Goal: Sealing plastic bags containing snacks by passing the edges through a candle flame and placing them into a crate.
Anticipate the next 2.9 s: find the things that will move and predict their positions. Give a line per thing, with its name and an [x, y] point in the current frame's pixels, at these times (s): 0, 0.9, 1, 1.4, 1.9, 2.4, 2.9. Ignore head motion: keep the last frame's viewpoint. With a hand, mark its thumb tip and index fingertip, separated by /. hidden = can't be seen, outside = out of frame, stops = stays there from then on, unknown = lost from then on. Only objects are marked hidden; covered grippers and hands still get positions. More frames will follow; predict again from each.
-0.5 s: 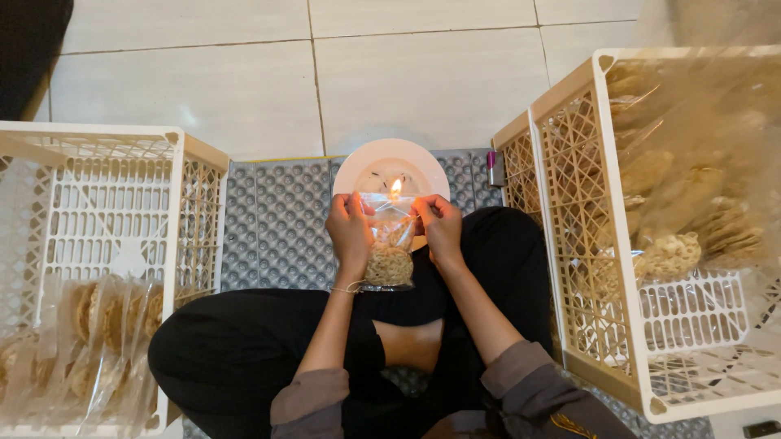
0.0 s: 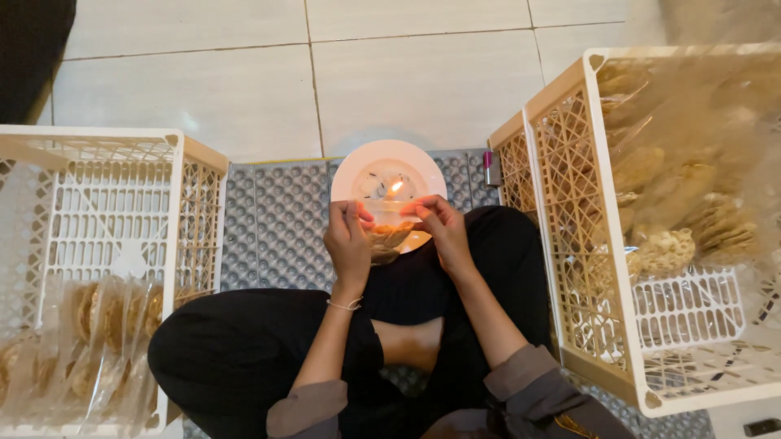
left hand: [349, 203]/[358, 215] [376, 211]/[378, 225] [376, 211]/[377, 226] [375, 212]/[376, 225] [359, 203]/[366, 213] [358, 197]/[366, 206] [359, 193]/[366, 202]
right hand: [416, 205]/[414, 206] [395, 226]/[399, 212] [396, 225]/[400, 214] [395, 224]/[398, 218] [402, 216]/[410, 191] [411, 205]/[404, 215] [412, 201]/[407, 210]

